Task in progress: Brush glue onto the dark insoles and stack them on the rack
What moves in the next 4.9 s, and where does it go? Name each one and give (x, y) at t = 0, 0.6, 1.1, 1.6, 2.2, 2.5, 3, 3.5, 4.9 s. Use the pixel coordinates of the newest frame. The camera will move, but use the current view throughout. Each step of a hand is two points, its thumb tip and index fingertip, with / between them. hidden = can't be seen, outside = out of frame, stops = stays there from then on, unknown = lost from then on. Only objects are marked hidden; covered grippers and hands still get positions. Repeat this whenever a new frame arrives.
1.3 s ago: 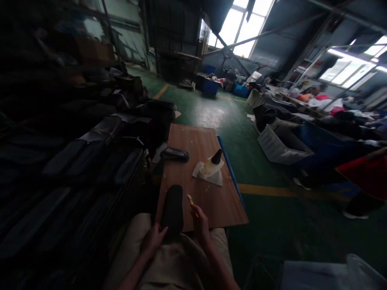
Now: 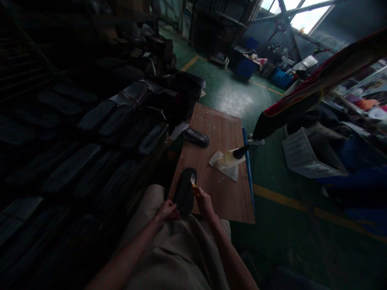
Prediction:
yellow-handled glue brush: (194, 185) (190, 212) (190, 202) (196, 181) (190, 190) (200, 185) (191, 204) (198, 196) hidden
dark insole: (185, 191) (185, 189) (185, 189) (186, 189) (185, 190) (185, 190) (185, 190) (185, 190) (154, 128)
left hand: (176, 204)/(175, 205) (175, 205)/(175, 206) (174, 206)/(175, 206) (176, 205)/(176, 206) (175, 205)/(175, 204) (175, 205)/(175, 205) (176, 205)/(175, 204) (175, 206)/(175, 204) (137, 142)/(135, 141)
right hand: (196, 194)/(191, 190) (190, 215)/(187, 212) (195, 200)/(191, 201) (202, 180)/(198, 180) (192, 198)/(188, 195) (201, 187)/(197, 185) (193, 213)/(190, 208) (203, 197)/(200, 196) unknown

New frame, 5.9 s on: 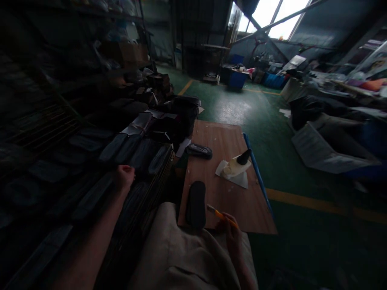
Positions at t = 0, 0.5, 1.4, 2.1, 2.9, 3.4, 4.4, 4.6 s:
yellow-handled glue brush: (220, 215) (209, 194) (204, 196) (204, 221) (205, 208) (208, 190) (208, 190) (211, 194)
left hand: (138, 169)/(134, 168) (197, 224)/(193, 227) (192, 221)/(191, 224) (191, 222)/(190, 223) stops
right hand: (227, 219)/(223, 214) (209, 199)/(206, 195) (205, 201)/(202, 198) (208, 221)/(206, 222) (208, 203)/(206, 207) (213, 189)/(211, 190) (215, 188)/(210, 189) (217, 193)/(213, 194)

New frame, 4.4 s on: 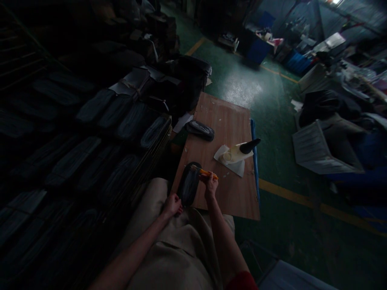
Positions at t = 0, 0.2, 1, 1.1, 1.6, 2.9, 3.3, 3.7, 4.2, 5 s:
yellow-handled glue brush: (205, 173) (206, 178) (206, 185) (204, 192) (199, 205) (208, 194) (198, 193) (193, 203) (207, 185) (212, 181)
right hand: (213, 173)/(207, 172) (213, 178)/(209, 178) (214, 185)/(210, 185) (213, 191)/(209, 191) (208, 204)/(204, 205) (212, 197)/(209, 195) (205, 195)/(202, 194) (199, 201)/(196, 202) (212, 187)/(209, 187) (219, 184)/(215, 181)

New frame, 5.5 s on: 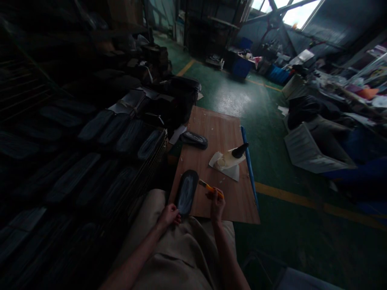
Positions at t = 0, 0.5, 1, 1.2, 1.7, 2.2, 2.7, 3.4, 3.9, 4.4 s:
yellow-handled glue brush: (203, 186) (198, 186) (198, 186) (197, 193) (199, 194) (205, 186) (210, 199) (208, 201) (211, 201) (211, 201)
dark insole: (186, 192) (187, 191) (187, 192) (186, 192) (187, 192) (186, 191) (177, 194) (57, 161) (145, 135) (144, 139)
left hand: (178, 210)/(177, 209) (180, 209)/(176, 206) (179, 209)/(176, 206) (180, 209)/(176, 207) (178, 209)/(176, 206) (180, 207)/(177, 205) (159, 208)/(160, 207) (24, 185)/(28, 177) (131, 145)/(128, 142) (135, 152)/(131, 149)

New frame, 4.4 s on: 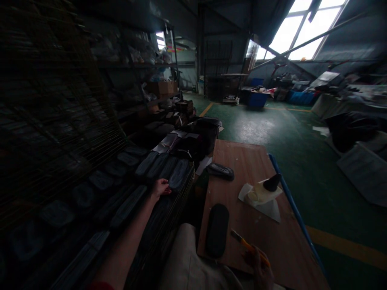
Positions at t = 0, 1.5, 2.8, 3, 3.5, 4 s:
yellow-handled glue brush: (248, 246) (251, 244) (259, 204) (262, 205) (266, 209) (265, 211)
right hand: (256, 250)/(253, 246) (262, 247)/(257, 244) (258, 206)/(253, 203) (262, 207)/(259, 204) (269, 206)/(268, 209) (270, 209)/(269, 212)

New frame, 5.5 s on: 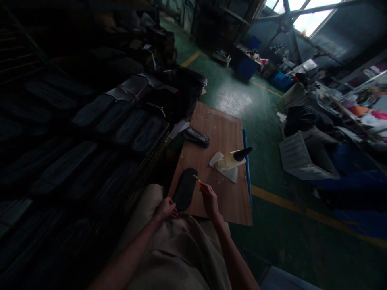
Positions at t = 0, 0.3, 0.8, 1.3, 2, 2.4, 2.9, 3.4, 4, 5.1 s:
yellow-handled glue brush: (201, 183) (201, 184) (212, 192) (223, 220) (231, 241) (226, 240) (229, 243) (232, 240) (241, 237) (215, 216)
dark insole: (185, 189) (185, 189) (187, 189) (216, 205) (212, 220) (207, 221) (210, 225) (209, 229) (215, 222) (184, 191)
left hand: (174, 204)/(174, 203) (174, 203)/(175, 203) (180, 203)/(178, 205) (205, 227)/(208, 229) (207, 226)/(203, 223) (206, 232)/(201, 224) (208, 236)/(202, 231) (207, 233)/(202, 232) (203, 230)/(198, 225) (184, 196)/(180, 193)
right hand: (202, 189)/(199, 184) (203, 191)/(200, 186) (209, 204)/(207, 196) (215, 215)/(218, 212) (221, 239)/(222, 229) (219, 240)/(218, 226) (228, 236)/(220, 234) (227, 238)/(220, 238) (226, 234)/(221, 235) (201, 229)/(198, 223)

